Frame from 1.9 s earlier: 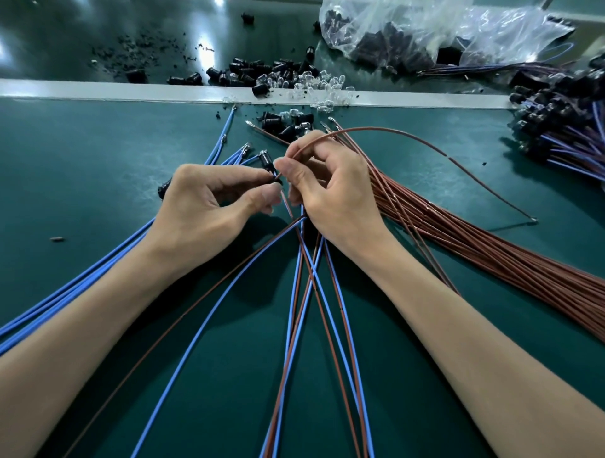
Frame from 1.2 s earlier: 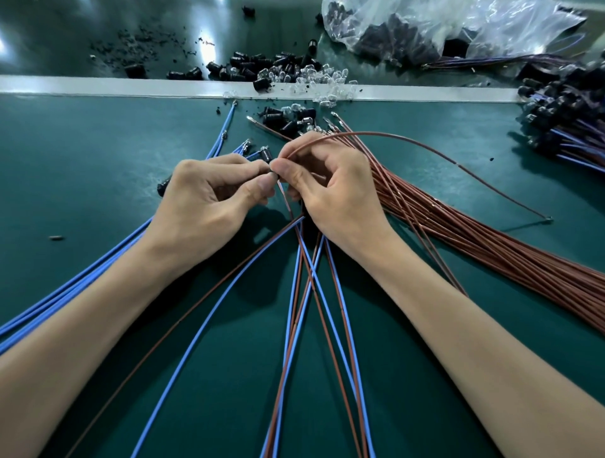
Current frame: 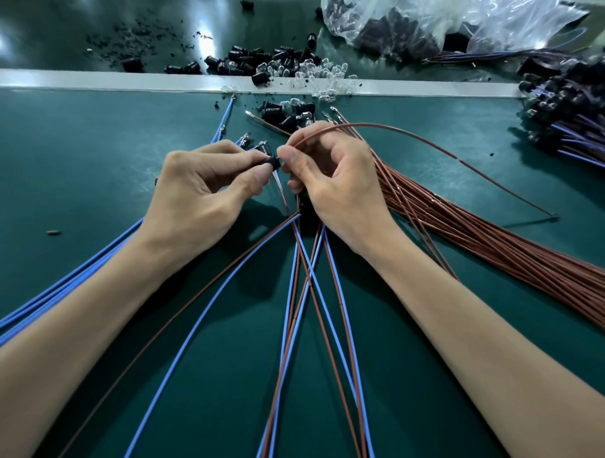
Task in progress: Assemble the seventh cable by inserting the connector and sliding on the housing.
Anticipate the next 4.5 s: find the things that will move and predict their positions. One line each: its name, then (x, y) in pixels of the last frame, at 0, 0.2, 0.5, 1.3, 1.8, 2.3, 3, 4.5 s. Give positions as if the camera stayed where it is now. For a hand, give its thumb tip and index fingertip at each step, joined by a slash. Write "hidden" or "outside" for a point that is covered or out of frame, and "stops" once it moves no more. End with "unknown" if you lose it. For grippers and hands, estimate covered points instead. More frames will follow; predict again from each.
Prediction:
black connector housing: (271, 163) (270, 164) (272, 158) (279, 171) (281, 173) (281, 172) (307, 163) (213, 159)
brown wire with metal terminal: (422, 141) (419, 143) (415, 135) (335, 120) (300, 147) (270, 190) (312, 151) (192, 178)
left hand: (270, 167)/(272, 140) (272, 168)/(278, 146) (272, 165)/(280, 157) (285, 179)/(290, 170) (288, 180)/(291, 171) (296, 182)/(292, 176) (283, 192)/(301, 182) (225, 154)/(208, 153)
right hand: (280, 148)/(285, 153) (278, 152)/(280, 161) (308, 121)/(302, 138) (295, 121)/(294, 136) (313, 113)/(310, 132) (287, 131)/(291, 156) (331, 105)/(324, 126) (285, 146)/(275, 133)

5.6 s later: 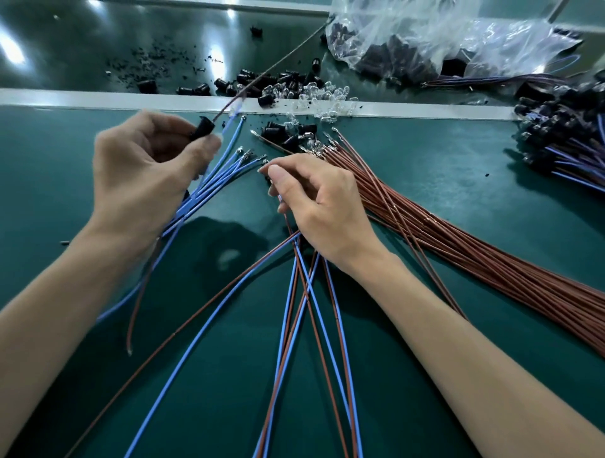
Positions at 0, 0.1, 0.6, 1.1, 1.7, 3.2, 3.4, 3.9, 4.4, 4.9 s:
black connector housing: (202, 129) (228, 146) (256, 165) (265, 177) (269, 183) (256, 181) (250, 176) (253, 179) (255, 183) (258, 185)
brown wire with metal terminal: (199, 135) (219, 160) (249, 171) (265, 178) (271, 182) (237, 189) (233, 183) (236, 187) (238, 192) (242, 192)
blue wire with metal terminal: (174, 234) (198, 244) (225, 237) (257, 192) (314, 137) (387, 132) (391, 130) (389, 133) (389, 136) (406, 138)
left hand: (217, 129)/(198, 129) (246, 153)/(228, 146) (262, 174)/(258, 179) (283, 191)/(279, 194) (270, 194)/(274, 195) (261, 187)/(269, 172) (250, 182)/(258, 172) (247, 182)/(264, 174) (250, 176)/(259, 192) (270, 192)/(272, 174)
right hand: (274, 171)/(266, 170) (265, 174)/(260, 177) (281, 159)/(288, 170) (283, 158)/(283, 161) (284, 155)/(279, 162) (281, 165)/(297, 159) (295, 159)/(305, 153) (284, 162)/(292, 158) (281, 168)/(288, 166) (290, 159)/(295, 157)

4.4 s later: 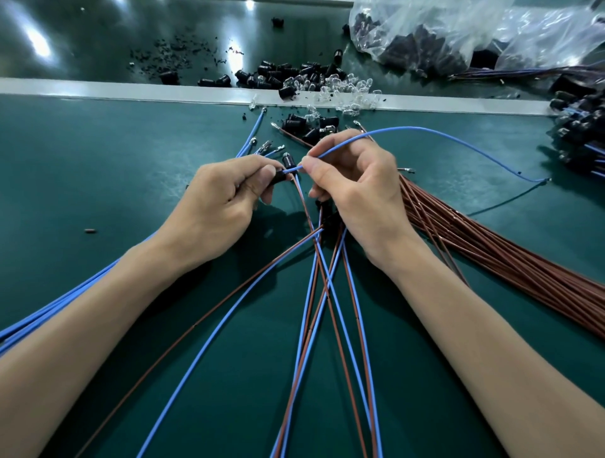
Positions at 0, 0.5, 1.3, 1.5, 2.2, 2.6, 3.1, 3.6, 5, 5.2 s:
blue wire with metal terminal: (419, 128) (437, 131) (442, 132) (441, 135) (438, 139) (438, 142) (442, 141) (435, 145) (440, 147) (440, 148)
left hand: (272, 168)/(279, 185) (291, 185)/(294, 167) (295, 187)/(290, 161) (290, 180)/(286, 170) (288, 174)/(285, 167) (277, 162)/(285, 168) (291, 180)/(293, 180) (290, 177)/(294, 170) (284, 171)/(295, 195) (286, 173)/(295, 190)
right hand: (303, 161)/(311, 158) (312, 152)/(318, 150) (316, 150)/(324, 146) (310, 152)/(318, 148) (304, 156)/(313, 155) (301, 159)/(310, 157) (302, 159)/(308, 156) (295, 163)/(301, 163) (292, 159)/(296, 163) (295, 159)/(300, 163)

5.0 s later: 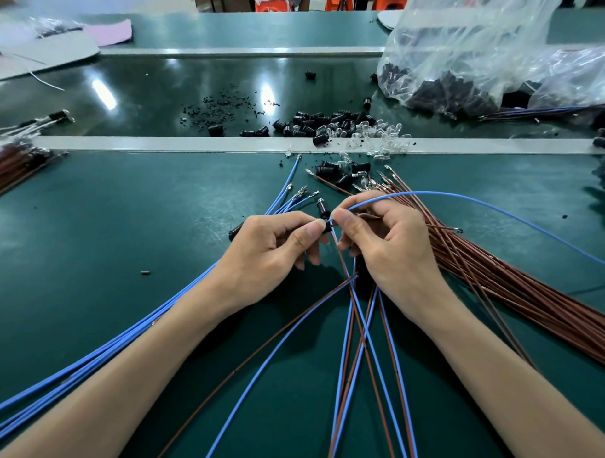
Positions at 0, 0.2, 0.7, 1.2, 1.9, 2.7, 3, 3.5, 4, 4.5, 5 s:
black connector housing: (322, 226) (323, 226) (321, 225) (321, 226) (318, 222) (319, 226) (316, 228) (317, 225) (318, 223) (307, 216) (312, 220)
brown wire with metal terminal: (302, 233) (303, 233) (304, 232) (302, 233) (295, 234) (294, 236) (292, 240) (291, 239) (294, 235) (287, 227) (286, 234)
blue wire with metal terminal: (477, 201) (477, 203) (478, 209) (480, 208) (464, 210) (454, 212) (438, 211) (417, 198) (364, 208) (320, 212) (288, 233)
left hand: (321, 222)/(331, 243) (323, 224)/(331, 238) (328, 232)/(333, 230) (330, 232)/(333, 231) (325, 224)/(327, 232) (323, 222)/(320, 226) (326, 224)/(325, 222) (325, 222)/(324, 226) (325, 222)/(322, 221) (319, 216)/(316, 211) (323, 217)/(319, 211)
right hand: (328, 210)/(333, 214) (331, 209)/(337, 214) (347, 196)/(339, 207) (341, 198)/(348, 210) (336, 202)/(339, 207) (332, 207)/(337, 224) (324, 217)/(329, 224) (332, 208)/(339, 219) (331, 205)/(340, 214) (362, 184)/(360, 199) (343, 198)/(347, 210)

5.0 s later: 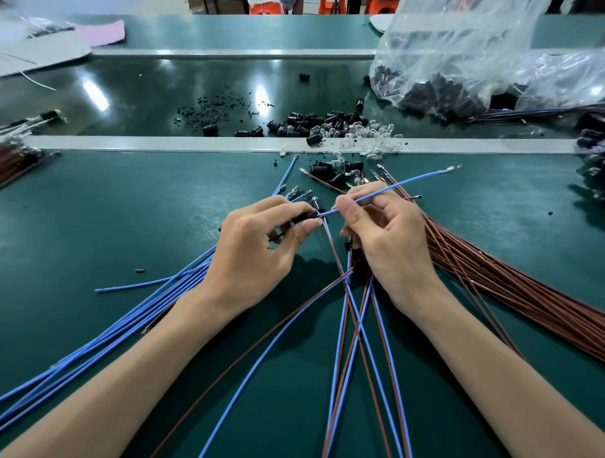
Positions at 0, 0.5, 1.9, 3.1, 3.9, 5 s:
brown wire with metal terminal: (280, 231) (278, 228) (282, 222) (293, 223) (270, 234) (271, 235)
blue wire with metal terminal: (282, 230) (263, 237) (232, 240) (233, 239) (230, 240) (233, 245)
left hand: (315, 214)/(312, 209) (310, 211)/(309, 206) (308, 211)/(305, 205) (311, 216)/(313, 209) (304, 215)/(311, 207) (306, 219)/(310, 221)
right hand: (335, 195)/(339, 207) (332, 200)/(335, 211) (336, 195)/(347, 200) (328, 214)/(327, 214) (334, 215)/(333, 214) (328, 215)/(327, 217)

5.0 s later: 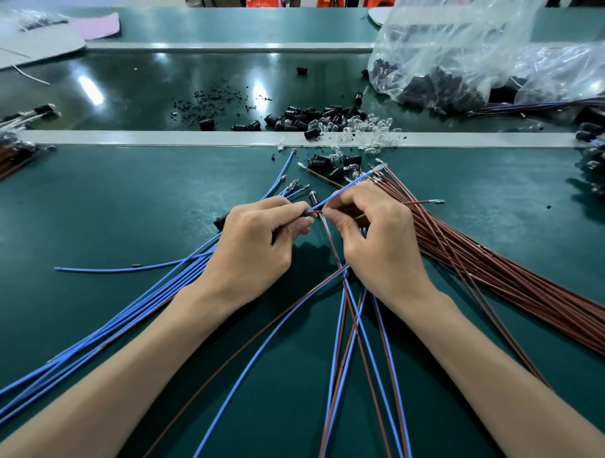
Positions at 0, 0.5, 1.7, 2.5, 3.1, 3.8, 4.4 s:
black connector housing: (298, 215) (303, 212) (305, 211) (303, 215) (299, 208) (282, 210) (259, 198)
brown wire with metal terminal: (270, 229) (275, 225) (248, 241) (239, 246) (223, 258) (197, 272) (184, 293)
blue wire with metal terminal: (232, 240) (239, 240) (244, 236) (237, 236) (223, 238) (204, 251) (175, 268)
left hand: (305, 213)/(310, 215) (320, 215)/(301, 209) (321, 214)/(304, 208) (323, 215)/(306, 211) (320, 204)/(300, 204) (297, 205)/(298, 206) (275, 180)/(278, 182)
right hand: (327, 210)/(327, 211) (333, 202)/(330, 204) (335, 202)/(333, 203) (331, 195)/(337, 202) (328, 200)/(327, 203) (349, 187)/(342, 177) (327, 158)/(319, 150)

